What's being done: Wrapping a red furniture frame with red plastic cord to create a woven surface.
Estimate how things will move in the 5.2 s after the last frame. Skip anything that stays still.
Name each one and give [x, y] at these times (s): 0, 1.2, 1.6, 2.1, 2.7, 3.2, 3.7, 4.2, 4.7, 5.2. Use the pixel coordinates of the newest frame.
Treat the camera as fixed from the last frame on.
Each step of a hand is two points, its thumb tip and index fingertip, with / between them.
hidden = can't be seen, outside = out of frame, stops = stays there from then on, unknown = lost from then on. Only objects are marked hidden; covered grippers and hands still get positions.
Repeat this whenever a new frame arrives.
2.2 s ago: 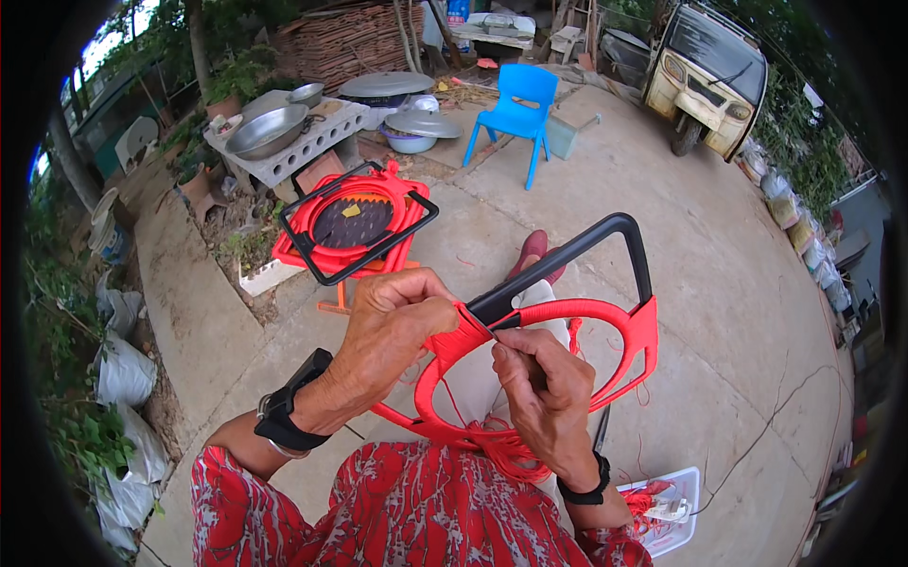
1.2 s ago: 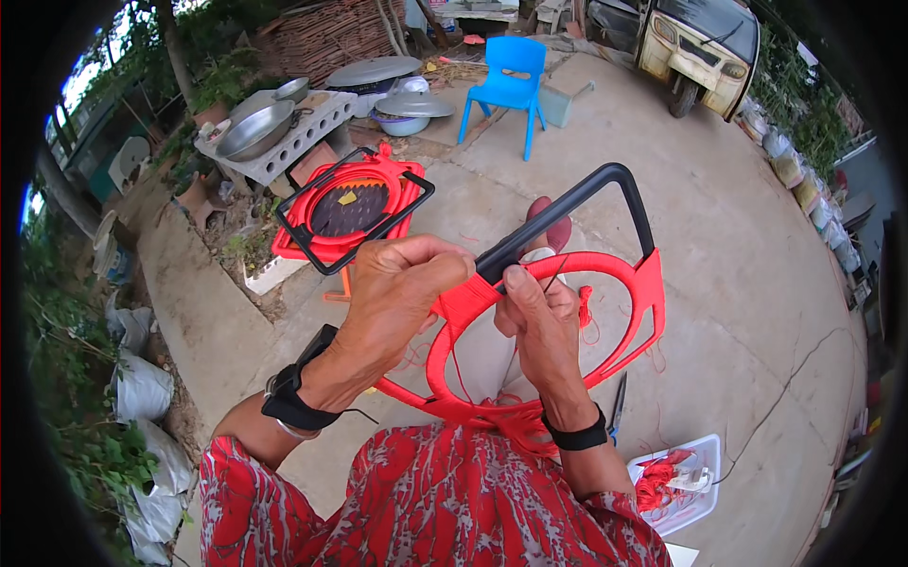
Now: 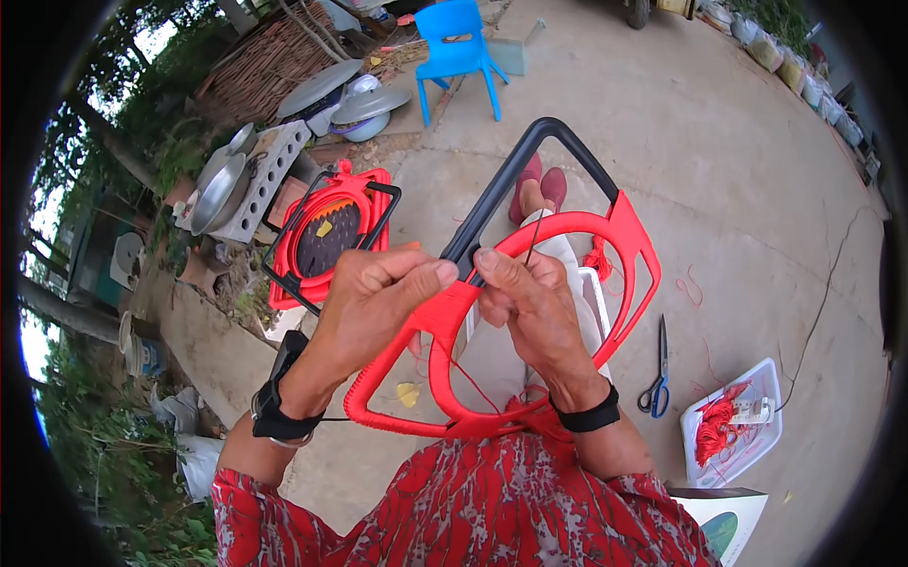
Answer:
black frame partly wrapped in red cord: [514, 295] [524, 296] [524, 287] [534, 286] [538, 285] [529, 282] [516, 285] [516, 291] [506, 295] [505, 291]
thin metal weaving needle: [533, 241] [520, 262] [527, 251] [520, 255] [517, 264] [519, 255] hidden hidden hidden [519, 304]
left hand: [450, 266]/[455, 286] [434, 240]/[446, 266] [398, 328]/[411, 309] [399, 337]/[409, 328] [403, 332]/[413, 328] [401, 331]/[413, 328] [405, 313]/[419, 318] [398, 329]/[413, 328] stops
right hand: [491, 251]/[491, 284] [475, 272]/[469, 291] [484, 258]/[477, 279] [485, 247]/[473, 274] [470, 259]/[456, 257] [457, 246]/[445, 244] [473, 288]/[477, 279] [548, 248]/[549, 261] [527, 302]/[526, 298] [468, 307]/[454, 311]

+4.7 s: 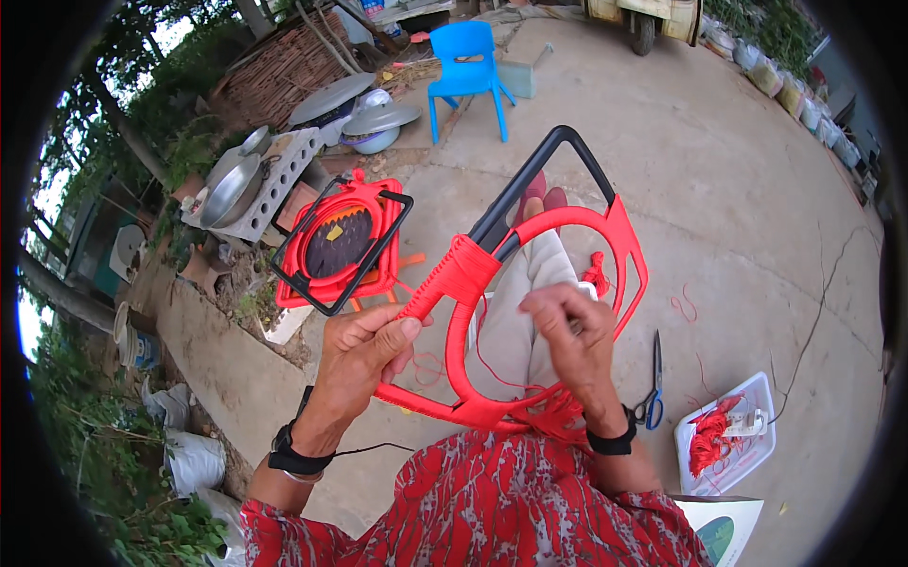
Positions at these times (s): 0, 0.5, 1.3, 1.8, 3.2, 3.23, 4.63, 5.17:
black frame partly wrapped in red cord: [519, 288] [517, 286] [463, 302] [487, 294] [484, 297] [484, 297] [487, 291] [450, 290]
thin metal weaving needle: hidden [529, 299] [496, 313] [489, 330] [497, 312] [497, 309] [601, 327] hidden
left hand: [416, 320]/[429, 322] [417, 314]/[429, 318] [412, 326]/[418, 306] [394, 340]/[405, 328] [395, 330]/[408, 335] [396, 330]/[408, 337] [445, 312]/[446, 292] [401, 326]/[406, 301]
right hand: [537, 296]/[535, 293] [483, 299]/[468, 305] [448, 318]/[437, 324] [436, 329]/[431, 334] [448, 319]/[437, 327] [449, 314]/[439, 323] [591, 324]/[595, 324] [598, 417]/[598, 419]

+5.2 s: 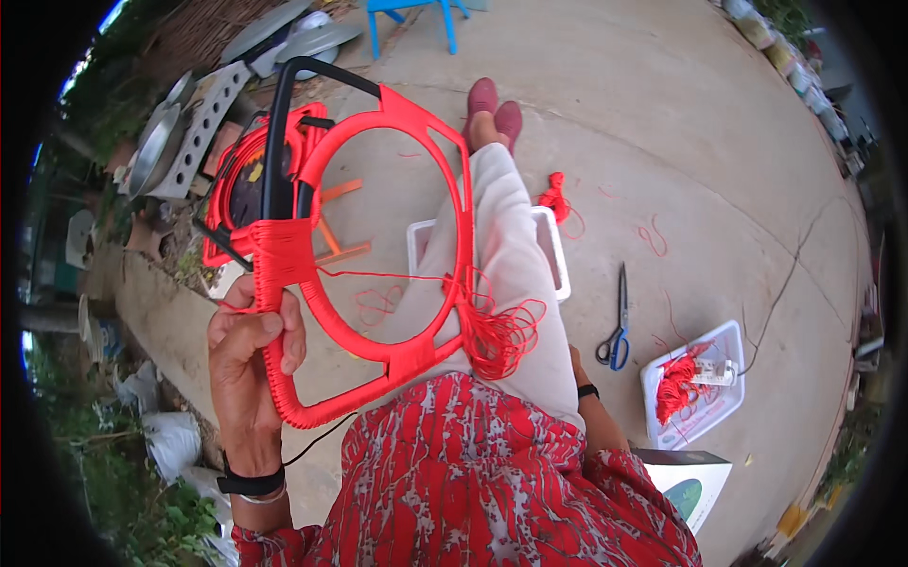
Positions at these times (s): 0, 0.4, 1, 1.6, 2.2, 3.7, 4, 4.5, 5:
black frame partly wrapped in red cord: [366, 238] [364, 260] [355, 272] [404, 225] [477, 264] [480, 278] [480, 278] [495, 274] [531, 275]
bundle of red plastic cord: [497, 336] [497, 336] [495, 342] [663, 235] [714, 296] [759, 353] [751, 343] [561, 310] [598, 318]
left hand: [299, 300]/[307, 261] [271, 317]/[274, 288] [270, 331]/[270, 310] [353, 312]/[350, 275] [484, 332]/[478, 316] [469, 254]/[481, 247] [454, 266]/[457, 219] [488, 290]/[502, 271] [548, 298]/[565, 297]
right hand: [561, 351]/[561, 352] [585, 273]/[579, 271] [478, 312]/[487, 287] [682, 240]/[663, 215] [744, 285]/[717, 251] [811, 330]/[798, 335] [794, 311]/[787, 327] [545, 305]/[547, 284] [590, 314]/[590, 325]

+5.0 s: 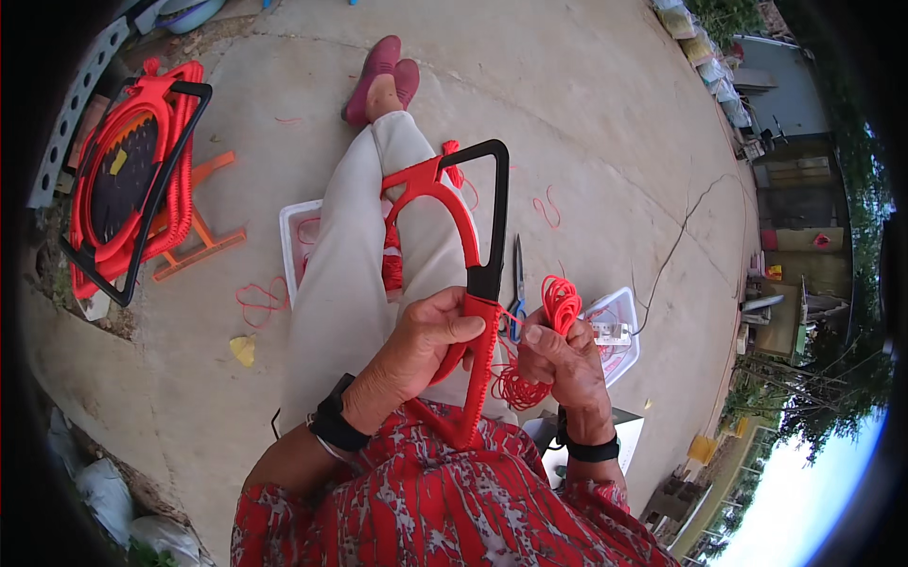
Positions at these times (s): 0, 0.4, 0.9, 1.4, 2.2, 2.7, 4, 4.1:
black frame partly wrapped in red cord: [451, 283] [450, 281] [446, 283] [442, 274] [432, 279] [432, 279] [426, 295] [425, 296]
bundle of red plastic cord: [545, 340] [541, 342] [540, 326] [536, 314] [552, 275] [502, 316] [423, 262] [422, 262]
left hand: [479, 315]/[492, 306] [464, 290]/[485, 291] [437, 297]/[440, 275] [466, 310]/[464, 300] [453, 288]/[440, 290] [440, 275]/[436, 280] [401, 264]/[397, 262] [403, 261]/[399, 259]
right hand: [528, 329]/[526, 338] [528, 342]/[538, 357] [537, 322]/[542, 338] [530, 312]/[532, 331] [538, 283]/[542, 266] [503, 315]/[492, 319] [441, 288]/[436, 258] [441, 290]/[435, 260]

